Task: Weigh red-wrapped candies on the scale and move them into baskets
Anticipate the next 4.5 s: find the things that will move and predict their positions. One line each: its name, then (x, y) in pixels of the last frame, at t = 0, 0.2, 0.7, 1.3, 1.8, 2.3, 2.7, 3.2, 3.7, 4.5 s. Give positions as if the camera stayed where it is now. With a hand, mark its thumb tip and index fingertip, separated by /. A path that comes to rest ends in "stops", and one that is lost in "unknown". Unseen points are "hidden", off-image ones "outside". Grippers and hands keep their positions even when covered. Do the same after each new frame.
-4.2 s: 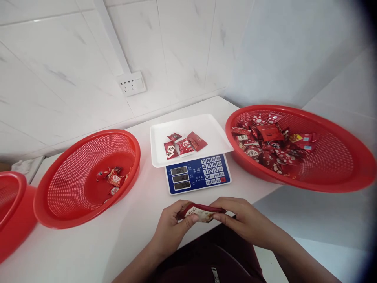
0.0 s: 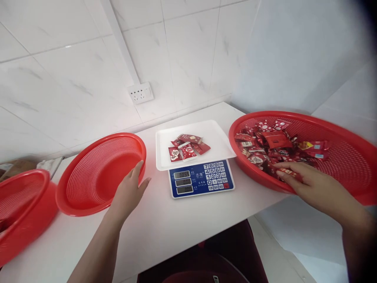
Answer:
red and cream candy packet: (190, 138) (190, 138) (190, 138) (197, 140) hidden hidden hidden hidden hidden (134, 169)
bunch of red-wrapped candies: (191, 149) (191, 149) (191, 149) (196, 148) (197, 141) (151, 132) (121, 185) stops
square red candy with white emblem: (174, 154) (174, 154) (174, 154) (174, 154) (174, 154) (174, 154) (174, 154) (163, 153) hidden hidden
left hand: (149, 176)/(142, 161) (162, 169)/(159, 152) (184, 151)/(182, 136) (201, 157)/(200, 138) (197, 146)/(197, 138) (156, 135)/(153, 129) (148, 159)/(147, 146) (166, 148)/(170, 147) (155, 168)/(153, 159) (199, 185)/(199, 175)
right hand: (277, 172)/(273, 169) (277, 172)/(272, 169) (277, 172)/(273, 170) (278, 172)/(274, 169) (278, 171)/(273, 169) (277, 171)/(273, 169) (277, 171)/(272, 168) (277, 171)/(272, 168) (281, 175)/(266, 166) (289, 145)/(285, 136)

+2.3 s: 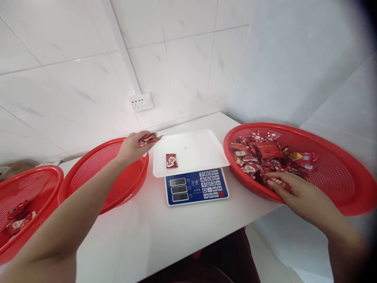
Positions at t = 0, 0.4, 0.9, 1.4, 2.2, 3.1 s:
bunch of red-wrapped candies: (150, 139) (119, 189) stops
square red candy with white emblem: (171, 161) (171, 161) (160, 160) hidden hidden hidden
pair of red and orange candies: hidden hidden hidden hidden (288, 149) (194, 148)
left hand: (154, 143)/(152, 136) (146, 165)/(145, 153) (163, 155)/(168, 154) (151, 174)/(150, 165) (192, 192)/(194, 183) (172, 162)/(170, 151)
right hand: (268, 180)/(265, 178) (268, 180)/(264, 177) (268, 180)/(264, 178) (271, 185)/(258, 175) (277, 156)/(274, 147) (188, 149)/(189, 141)

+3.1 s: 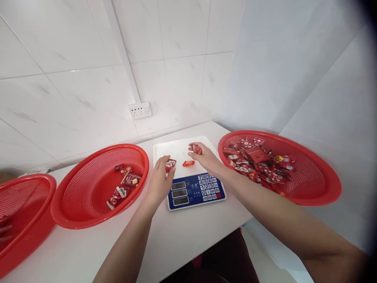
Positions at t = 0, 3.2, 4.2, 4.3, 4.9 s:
pair of red and orange candies: (194, 153) (189, 161) stops
small orange-red candy: hidden hidden (226, 214) (226, 215) (195, 219)
dark red shiny candy: hidden hidden (235, 198) (235, 199) (213, 210)
left hand: (174, 166)/(171, 156) (192, 235)/(197, 225) (185, 175)/(185, 168) (193, 187)/(192, 177) (200, 217)/(198, 213)

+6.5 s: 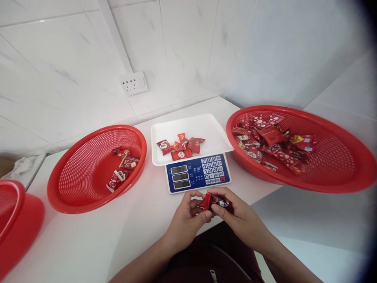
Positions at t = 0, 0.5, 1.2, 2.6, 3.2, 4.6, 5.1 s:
dark red shiny candy: (223, 203) (217, 196) (184, 140) (190, 133) stops
red packet with round white logo: (207, 202) (201, 199) (193, 216) (201, 212) (202, 210) (269, 156) (267, 156)
left hand: (213, 211)/(204, 199) (202, 203)/(200, 190) (192, 214)/(193, 212) (203, 213)/(205, 208) (201, 214)/(201, 212) unknown
right hand: (212, 202)/(205, 193) (211, 197)/(207, 191) (190, 141)/(184, 134) (208, 216)/(199, 210) (210, 213)/(210, 219) (271, 164)/(274, 162) (268, 164)/(272, 163)

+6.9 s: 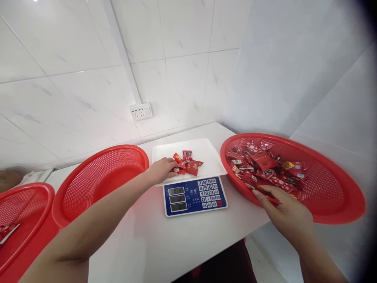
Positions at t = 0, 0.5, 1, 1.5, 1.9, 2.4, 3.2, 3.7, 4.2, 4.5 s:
dark red candy with white print: (167, 165) (154, 173) (141, 181) (125, 191) stops
pair of red and orange candies: (190, 164) (190, 164) (190, 164) (193, 162) (196, 163) (160, 149) (129, 172) stops
flat red candy packet: (178, 170) (164, 155) hidden hidden hidden hidden hidden hidden hidden hidden
red packet with round white logo: (259, 191) (261, 193) (259, 191) (259, 191) (258, 191) (260, 192) (178, 168) stops
left hand: (178, 173)/(178, 169) (161, 160)/(164, 161) (157, 164)/(157, 154) (203, 167)/(196, 158) (199, 168)/(196, 161) (164, 153)/(161, 145) (161, 204)/(162, 189) (181, 221)/(184, 212) (178, 221)/(179, 213) (187, 224)/(188, 216)
right hand: (255, 190)/(257, 188) (255, 191)/(256, 189) (255, 191)/(256, 188) (256, 192)/(255, 189) (256, 191)/(256, 189) (256, 192)/(256, 190) (197, 172)/(193, 162) (252, 189)/(241, 171) (285, 189)/(276, 171) (276, 207)/(269, 171)

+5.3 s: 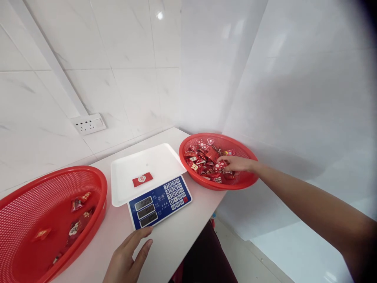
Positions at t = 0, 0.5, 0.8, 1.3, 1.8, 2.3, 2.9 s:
candy bunch with polka-dot wrapper: (221, 165) (219, 150) (218, 154) (173, 186) (143, 200) (97, 200) (75, 192)
small handful of red candies: hidden (225, 162) (226, 163) (194, 198) (164, 213) (150, 171) (146, 165)
left hand: (150, 240)/(152, 231) (155, 238)/(158, 230) (160, 237)/(162, 228) (161, 205)/(159, 185) (139, 205)/(136, 192) (94, 205)/(95, 198) (68, 201)/(69, 193)
right hand: (225, 171)/(217, 165) (223, 155)/(218, 150) (221, 157)/(217, 152) (181, 188)/(172, 181) (151, 205)/(141, 187) (143, 166)/(143, 166) (145, 158)/(147, 159)

